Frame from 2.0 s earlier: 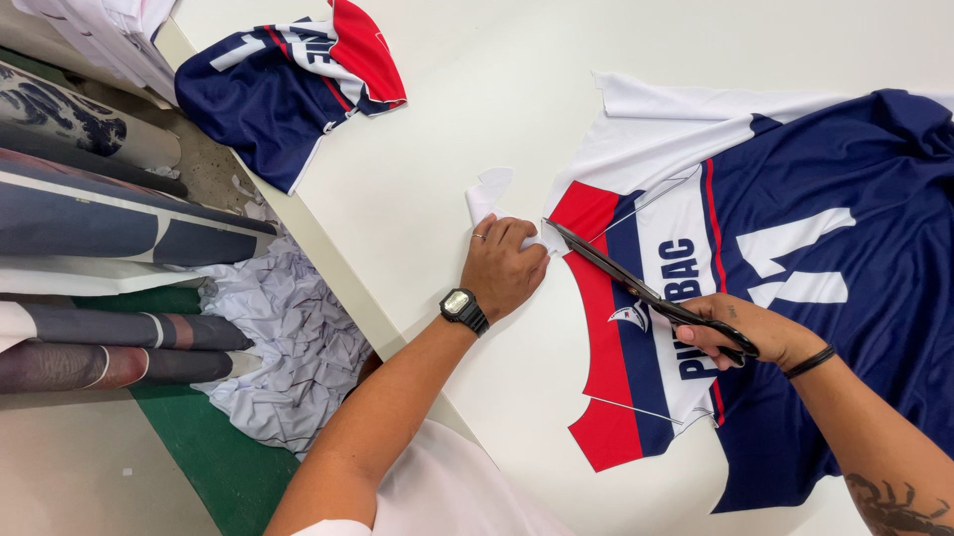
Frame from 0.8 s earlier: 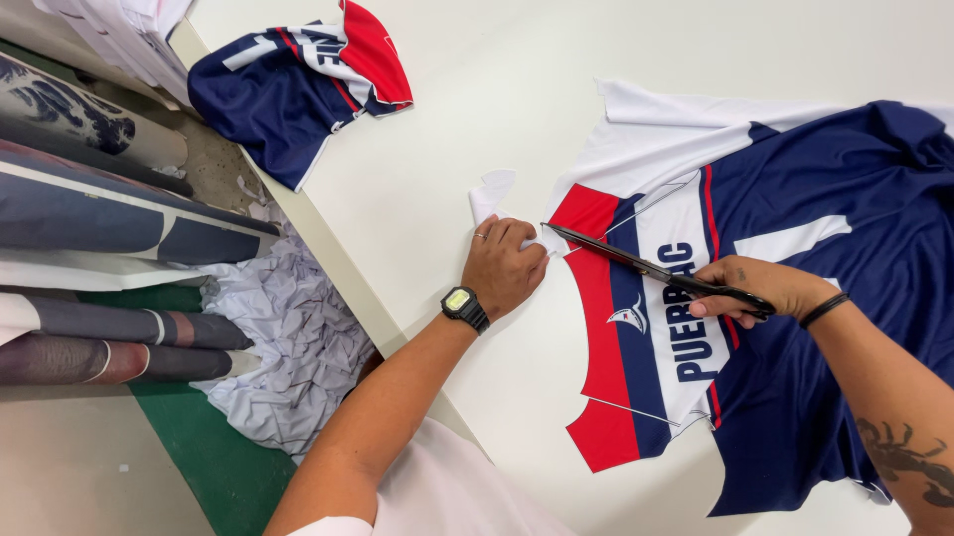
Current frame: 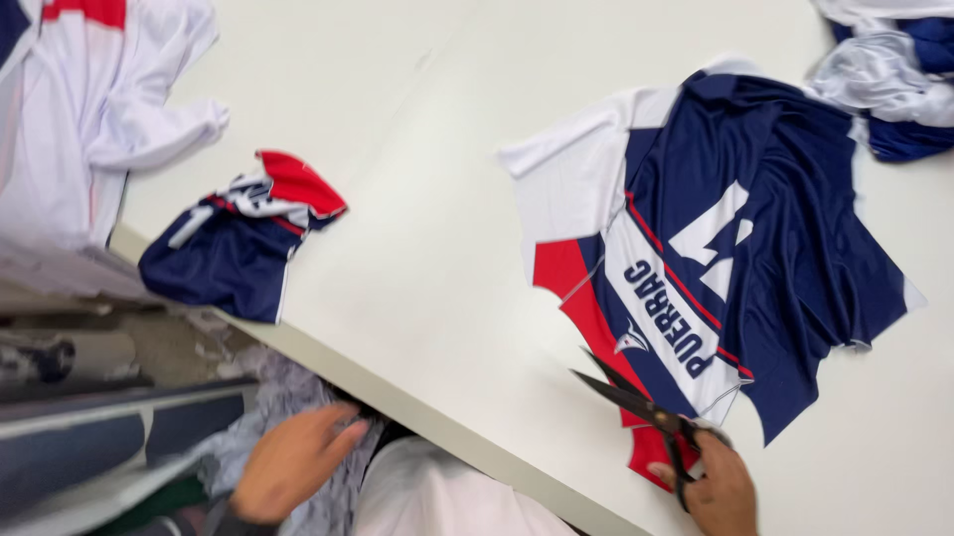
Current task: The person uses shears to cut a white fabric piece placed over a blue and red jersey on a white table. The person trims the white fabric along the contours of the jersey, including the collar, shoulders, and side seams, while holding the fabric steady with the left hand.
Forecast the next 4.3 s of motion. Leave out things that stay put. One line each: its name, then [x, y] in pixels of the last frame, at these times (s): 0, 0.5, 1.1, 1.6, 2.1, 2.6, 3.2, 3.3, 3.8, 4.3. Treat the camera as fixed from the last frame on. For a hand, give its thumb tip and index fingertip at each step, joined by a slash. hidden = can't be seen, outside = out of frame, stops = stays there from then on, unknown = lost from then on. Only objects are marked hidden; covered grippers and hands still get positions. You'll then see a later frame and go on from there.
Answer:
black-handled shears: [656, 415] [535, 420] [544, 419] [542, 404] [539, 399] [536, 392] [538, 383] [538, 383] [531, 376] [529, 359]
left hand: [355, 432]/[351, 414] [486, 251]/[494, 238] [497, 278]/[508, 260] [501, 282]/[513, 271] stops
right hand: [649, 456]/[696, 420] [538, 461]/[526, 480] [545, 455]/[539, 481] [534, 431]/[536, 461] [530, 427]/[535, 456] [530, 418]/[530, 449] [528, 407]/[534, 437] [527, 408]/[534, 438] [518, 403]/[524, 433] [517, 384]/[523, 416]

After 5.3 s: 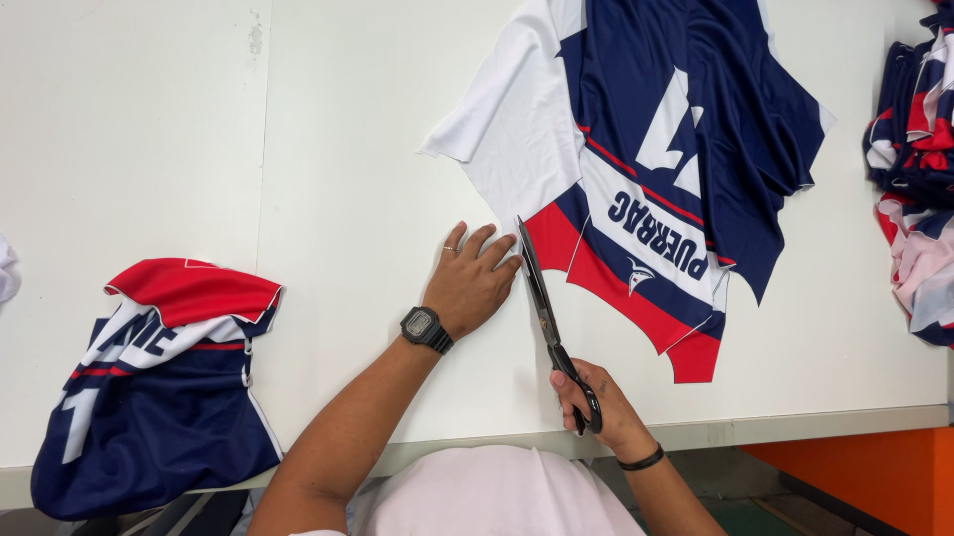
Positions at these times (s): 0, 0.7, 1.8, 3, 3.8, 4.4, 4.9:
black-handled shears: [552, 335] [554, 353] [707, 107] [673, 248] [586, 441] [587, 425] [589, 421]
navy and red jersey panel with white fabric margin: [666, 143] [654, 135] [653, 228] [621, 69] [603, 120] [581, 133] [586, 128]
left hand: [510, 275]/[514, 262] [500, 261]/[503, 248] [507, 154]/[501, 91] [428, 330]/[403, 293] [531, 340]/[533, 322] [534, 337]/[531, 319] [536, 333]/[533, 318]
right hand: [549, 369]/[560, 393] [580, 389]/[568, 407] [675, 164]/[720, 145] [640, 328]/[669, 295] [592, 487]/[581, 494] [587, 464]/[589, 482] [591, 458]/[595, 479]

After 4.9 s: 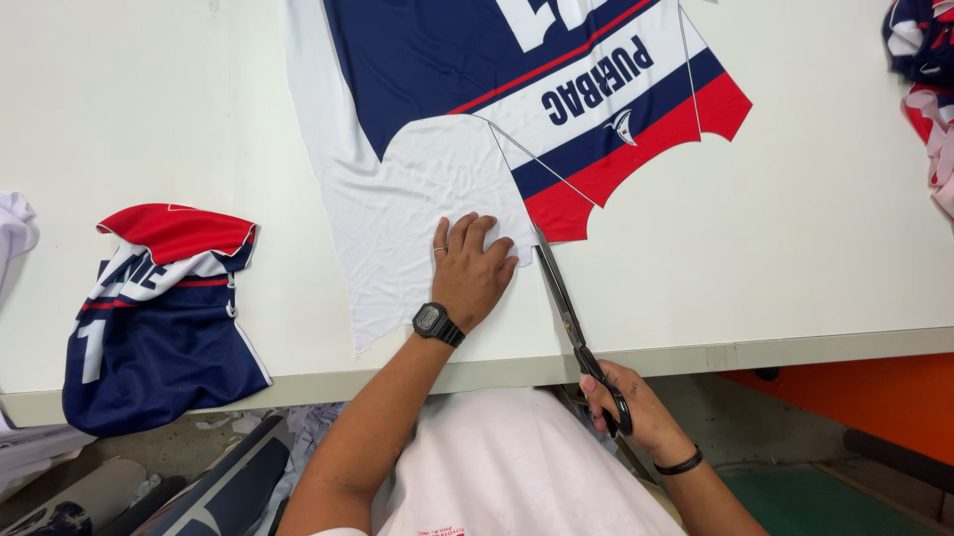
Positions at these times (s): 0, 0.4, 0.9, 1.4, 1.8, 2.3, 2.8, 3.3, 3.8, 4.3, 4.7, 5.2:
black-handled shears: [577, 339] [571, 324] [565, 309] [562, 303] [557, 280] [556, 280] [547, 255] [541, 243] [533, 233] [527, 223] stops
navy and red jersey panel with white fabric margin: [519, 45] [514, 39] [515, 34] [508, 25] [515, 15] [513, 12] [511, 7] [506, 3] stops
right hand: [578, 372]/[590, 396] [571, 355]/[582, 380] [567, 341]/[578, 368] [560, 333]/[576, 360] [562, 310]/[571, 337] [556, 315]/[571, 339] [553, 283]/[561, 312] [549, 271]/[558, 301] [534, 265]/[548, 289] [534, 246]/[544, 277] stops

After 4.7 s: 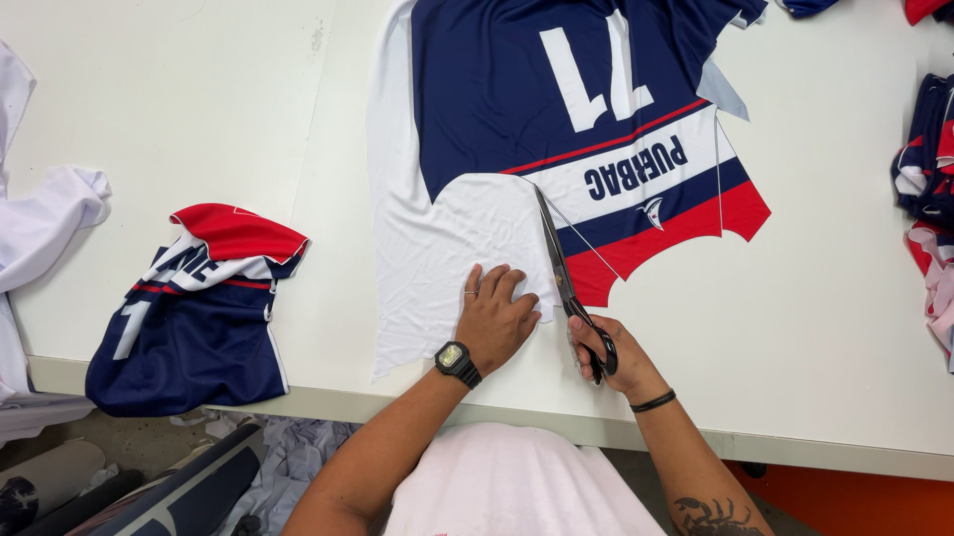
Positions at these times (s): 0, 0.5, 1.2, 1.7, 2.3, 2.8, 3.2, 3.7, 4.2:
black-handled shears: [568, 292] [566, 293] [636, 307] [677, 265] [573, 365] [580, 327] [603, 314] [608, 311] [611, 308]
navy and red jersey panel with white fabric margin: [587, 97] [590, 97] [599, 104] [610, 161] [607, 160] [611, 168] [624, 170] stops
left hand: [535, 315]/[531, 303] [534, 318]/[529, 307] [533, 323]/[530, 305] [419, 351]/[384, 316] [473, 373]/[458, 355] [488, 380]/[459, 343] stops
right hand: [570, 316]/[576, 343] [576, 315]/[576, 343] [619, 344]/[644, 344] [661, 324]/[710, 304] [594, 406]/[596, 428] [596, 361]/[610, 381] [621, 351]/[639, 360] [626, 347]/[649, 355] [627, 342]/[654, 348]

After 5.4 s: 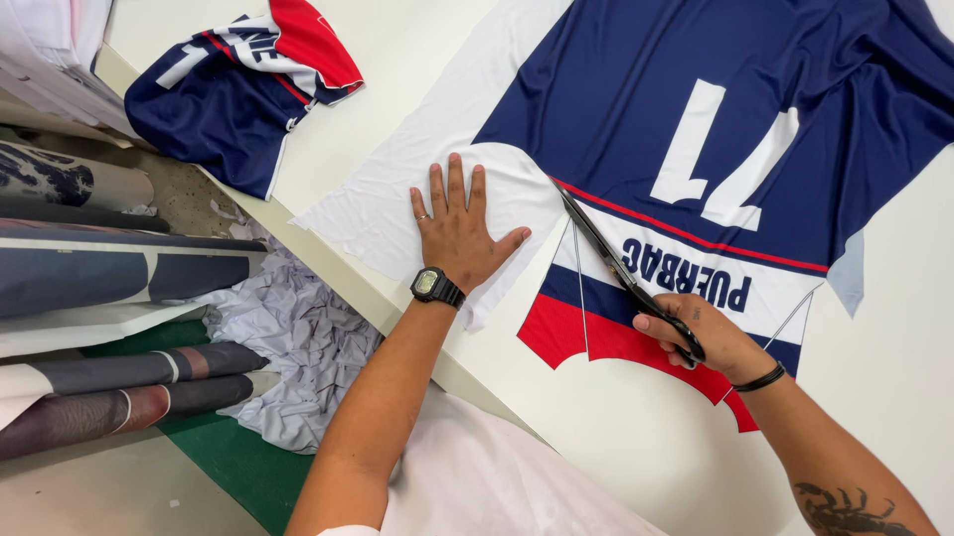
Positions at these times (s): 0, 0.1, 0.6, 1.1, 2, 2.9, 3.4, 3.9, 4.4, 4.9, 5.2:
black-handled shears: [626, 280] [630, 279] [629, 258] [634, 252] [625, 237] [620, 225] [690, 213] [706, 301] [628, 359] [579, 319] [568, 294]
navy and red jersey panel with white fabric margin: [713, 167] [710, 168] [719, 165] [718, 162] [714, 161] [711, 157] [718, 154] [738, 239] [728, 304] [707, 285] [702, 278]
left hand: [525, 232]/[475, 167] [525, 232]/[475, 167] [526, 231]/[476, 166] [527, 230]/[476, 165] [526, 230]/[475, 163] [526, 228]/[476, 163] [524, 231]/[472, 162] [537, 143]/[506, 73] [516, 217]/[471, 148] [510, 217]/[456, 152] [507, 216]/[453, 151]
right hand: [632, 318]/[655, 337] [636, 318]/[661, 337] [647, 290]/[669, 311] [648, 288]/[673, 306] [639, 270]/[661, 283] [639, 256]/[667, 273] [698, 260]/[711, 256] [679, 337]/[728, 334] [615, 409]/[619, 400] [571, 349]/[586, 373] [563, 330]/[579, 357]

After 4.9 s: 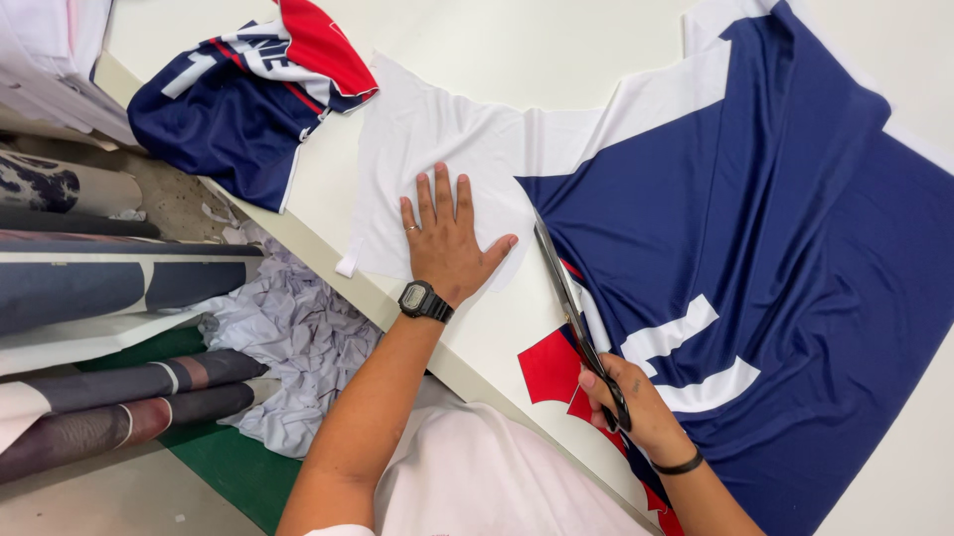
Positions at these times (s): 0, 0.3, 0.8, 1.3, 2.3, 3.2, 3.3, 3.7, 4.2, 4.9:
black-handled shears: [583, 339] [572, 316] [578, 310] [588, 292] [596, 274] [603, 279] [631, 315] [662, 393] [866, 261] outside
navy and red jersey panel with white fabric margin: [708, 305] [703, 299] [702, 295] [704, 288] [708, 280] [706, 289] [699, 290] [717, 294] [698, 290] [720, 187]
left hand: [512, 240]/[458, 177] [510, 239]/[455, 176] [509, 236]/[455, 176] [509, 237]/[455, 174] [510, 236]/[456, 174] [505, 233]/[460, 175] [510, 243]/[471, 195] [449, 102]/[435, 90] [392, 260]/[365, 248] [479, 151]/[471, 90]
right hand: [577, 371]/[591, 393] [569, 352]/[584, 378] [577, 347]/[595, 370] [595, 329]/[617, 351] [602, 312]/[636, 328] [621, 315]/[634, 329] [623, 365]/[646, 359] [644, 445]/[682, 411] [814, 302]/[853, 318] [739, 14]/outside

